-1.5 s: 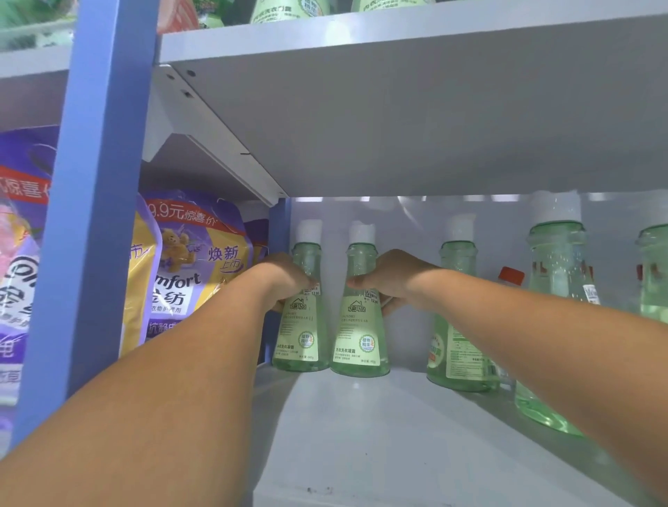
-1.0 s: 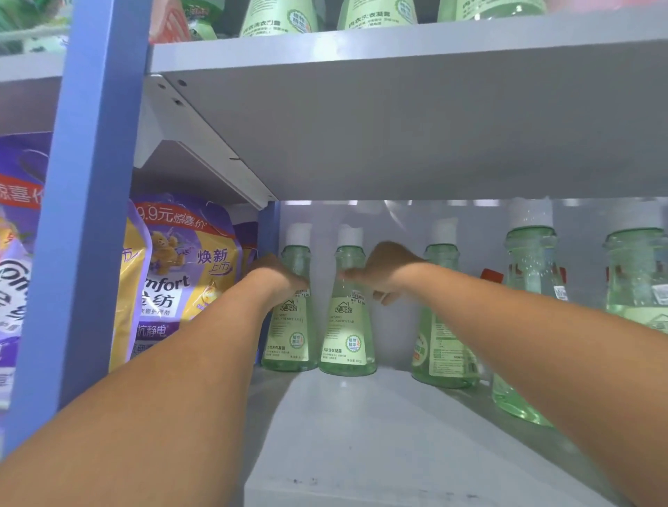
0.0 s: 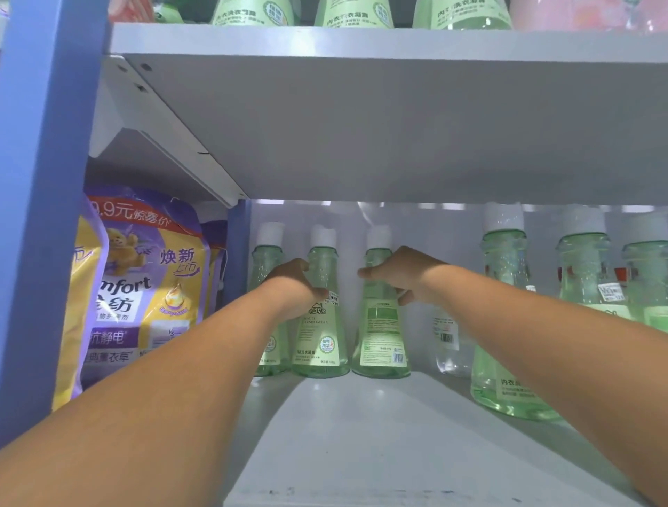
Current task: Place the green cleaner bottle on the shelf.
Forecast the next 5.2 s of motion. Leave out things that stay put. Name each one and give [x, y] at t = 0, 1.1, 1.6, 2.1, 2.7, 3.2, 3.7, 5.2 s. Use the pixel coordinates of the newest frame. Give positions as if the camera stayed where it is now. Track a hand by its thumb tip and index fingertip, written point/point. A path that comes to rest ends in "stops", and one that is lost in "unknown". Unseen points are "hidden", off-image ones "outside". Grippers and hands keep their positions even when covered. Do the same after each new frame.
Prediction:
green cleaner bottle: [381, 306] [379, 309] [381, 308] [393, 314] stops
green cleaner bottle: [510, 317] [510, 317] [510, 317] [510, 317] [475, 313] [282, 308] [251, 306] [246, 304]
green cleaner bottle: [590, 298] [590, 298] [590, 298] [590, 298] [591, 316] [387, 311] [322, 309] [315, 307]
left hand: [329, 291]/[307, 264] [330, 295]/[306, 276] [324, 304]/[308, 276] [364, 271]/[337, 260] [524, 291]/[478, 278] [320, 282]/[277, 278] [272, 279]/[254, 281] [260, 337]/[222, 328]
right hand: [358, 271]/[382, 272] [363, 276]/[379, 265] [366, 276]/[375, 268] [413, 251]/[421, 246] [567, 318]/[581, 308] [366, 317]/[385, 303] [299, 312]/[318, 307] [305, 362]/[338, 327]

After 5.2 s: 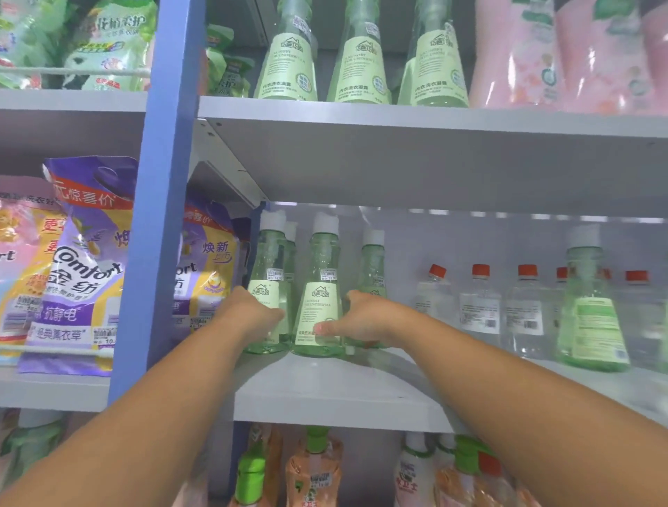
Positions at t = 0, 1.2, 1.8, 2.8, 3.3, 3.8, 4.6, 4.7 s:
green cleaner bottle: [590, 301] [585, 303] [416, 294] [277, 292] [271, 289] [269, 288] [263, 288] [263, 288]
green cleaner bottle: hidden outside [507, 301] [378, 292] stops
left hand: [280, 310]/[250, 303] [627, 304]/[573, 293] [447, 292]/[392, 266] [310, 270]/[288, 256] [304, 334]/[265, 284] [291, 333]/[253, 278] [294, 332]/[232, 291] [295, 325]/[228, 289]
right hand: [314, 327]/[339, 305] outside [504, 317]/[506, 299] [365, 274]/[379, 275] [376, 271]/[388, 277] [370, 271]/[385, 278] [369, 279]/[376, 277] [369, 279]/[377, 277]

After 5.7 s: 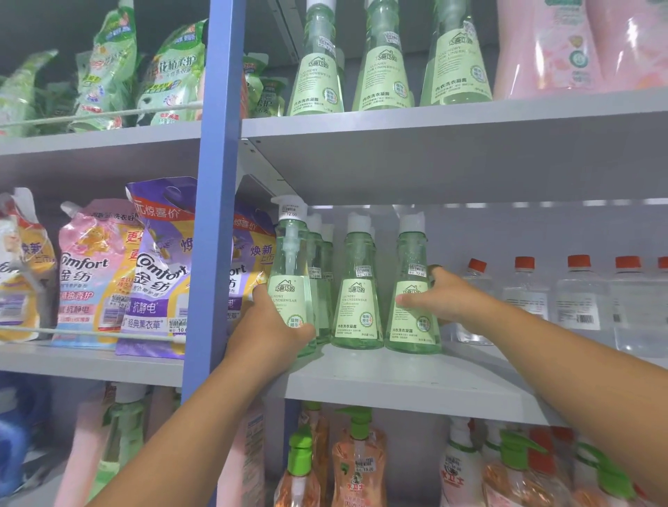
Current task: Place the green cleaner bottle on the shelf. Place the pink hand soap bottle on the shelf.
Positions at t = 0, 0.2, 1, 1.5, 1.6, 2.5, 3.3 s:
pink hand soap bottle: hidden hidden outside outside outside outside [490, 491]
pink hand soap bottle: [299, 481] [299, 481] [299, 481] [299, 481] [299, 481] [299, 481] outside
left hand: [308, 325]/[273, 298] [309, 325]/[275, 295] [318, 313]/[269, 275] outside outside/[508, 497] outside outside
right hand: [395, 300]/[412, 285] [395, 301]/[413, 286] [404, 324]/[416, 309] outside outside outside outside

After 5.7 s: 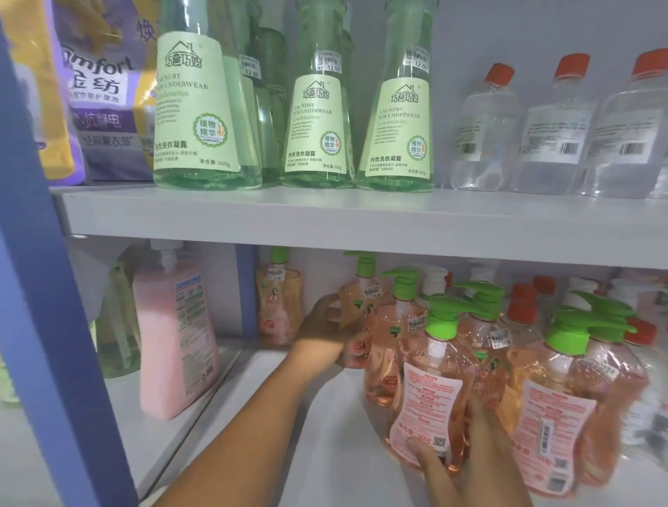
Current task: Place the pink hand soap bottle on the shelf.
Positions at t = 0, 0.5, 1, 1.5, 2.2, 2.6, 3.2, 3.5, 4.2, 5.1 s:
pink hand soap bottle: [551, 408] [551, 408] [551, 408] [551, 408] [551, 408] [551, 408] [551, 408] [551, 408] [551, 408] [473, 389]
pink hand soap bottle: [484, 350] [484, 350] [484, 350] [484, 350] [484, 350] [484, 350] [484, 350] [484, 350] [484, 350] [366, 388]
pink hand soap bottle: [433, 392] [430, 390] [429, 391] [426, 390] [375, 361] [347, 337] [343, 337] [328, 320] [327, 318] [334, 313]
pink hand soap bottle: [397, 340] [397, 340] [397, 340] [397, 340] [280, 330] [274, 316] [271, 318] [269, 316] [270, 314] [289, 322]
pink hand soap bottle: [362, 309] [334, 304] [332, 304] [330, 301] [325, 298] [325, 298] [325, 298] hidden hidden hidden
left hand: [370, 318]/[345, 300] [325, 308]/[316, 310] [295, 315]/[295, 324] [347, 321]/[337, 319] [279, 337]/[275, 322] [278, 347]/[262, 340] [280, 341]/[265, 342] [270, 339]/[262, 335] [275, 342]/[267, 340] [357, 401]/[359, 369]
right hand: [395, 458]/[442, 373] [398, 444]/[461, 361] [396, 450]/[448, 366] [399, 443]/[467, 359] [370, 415]/[379, 368] [321, 375]/[347, 353] [323, 367]/[343, 350] [326, 356]/[332, 341] [331, 356]/[334, 336] [456, 417]/[481, 384]

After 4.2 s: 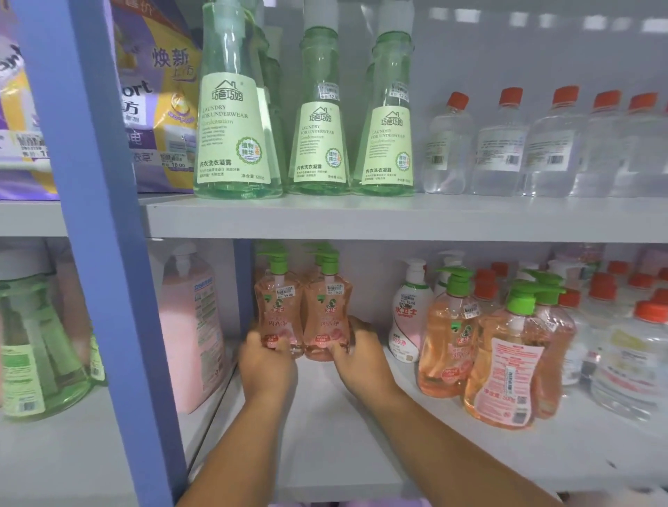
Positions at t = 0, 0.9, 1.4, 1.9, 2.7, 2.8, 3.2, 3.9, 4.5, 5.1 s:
pink hand soap bottle: [509, 361] [451, 352] [366, 339] [331, 326] [328, 325] [328, 324] [321, 324] stops
pink hand soap bottle: [550, 347] [550, 347] [550, 347] [550, 347] [550, 347] [550, 347] [550, 347] [542, 342] [358, 367] [271, 344]
pink hand soap bottle: [451, 337] [353, 349] [284, 335] [277, 324] [274, 324] [274, 323] [267, 321] [277, 327] [277, 327] hidden
pink hand soap bottle: [327, 309] [342, 300] [342, 300] hidden hidden hidden hidden hidden hidden hidden
pink hand soap bottle: [279, 308] [304, 310] hidden hidden hidden hidden hidden hidden hidden hidden
left hand: [281, 335]/[273, 334] [365, 372]/[364, 346] [308, 356]/[283, 340] [294, 346]/[280, 335] [283, 343]/[275, 329] [277, 346]/[274, 330] [272, 350]/[267, 329] [564, 368]/[521, 328] [373, 401]/[354, 358] [294, 376]/[280, 346]
right hand: [332, 342]/[332, 325] [444, 375]/[459, 350] [365, 371]/[367, 341] [329, 351]/[339, 336] [310, 337]/[319, 320] [312, 351]/[327, 332] [309, 355]/[324, 335] [561, 361]/[564, 343] [373, 390]/[360, 363] [414, 307]/[427, 300]

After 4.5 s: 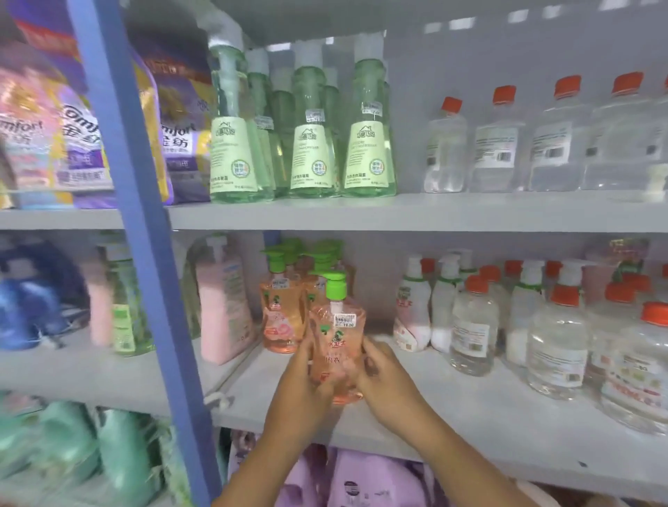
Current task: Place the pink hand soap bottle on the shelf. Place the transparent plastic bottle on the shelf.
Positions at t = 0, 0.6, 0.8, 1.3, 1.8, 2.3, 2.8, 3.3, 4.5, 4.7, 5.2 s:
pink hand soap bottle: [336, 341] [273, 317] [273, 316] [278, 319] stops
white and pink pump bottle: [412, 306] [412, 306] [412, 305] [395, 314] [398, 303] stops
clear bottle with red cap: [642, 368] [642, 368] [642, 368] [642, 368] [642, 368] outside [530, 375] [413, 338] [532, 340] [532, 340] hidden
clear bottle with red cap: outside outside outside outside outside outside outside [482, 349] [504, 340] stops
clear bottle with red cap: outside outside outside outside outside outside outside outside outside [642, 405] [435, 364]
clear bottle with red cap: hidden hidden hidden hidden hidden hidden outside hidden outside outside [604, 370]
left hand: [345, 370]/[333, 333] [289, 344]/[275, 318] [282, 346]/[265, 314] [359, 369]/[351, 334] [598, 394]/[583, 361] outside/[641, 327] [566, 395]/[510, 340] [437, 356]/[391, 313] outside outside/[655, 344] [465, 363]/[411, 313]
right hand: [344, 360]/[338, 338] [401, 297]/[419, 293] [390, 280]/[421, 261] [397, 303]/[405, 294] outside outside outside [477, 368]/[488, 330] outside outside [545, 370]/[559, 310]

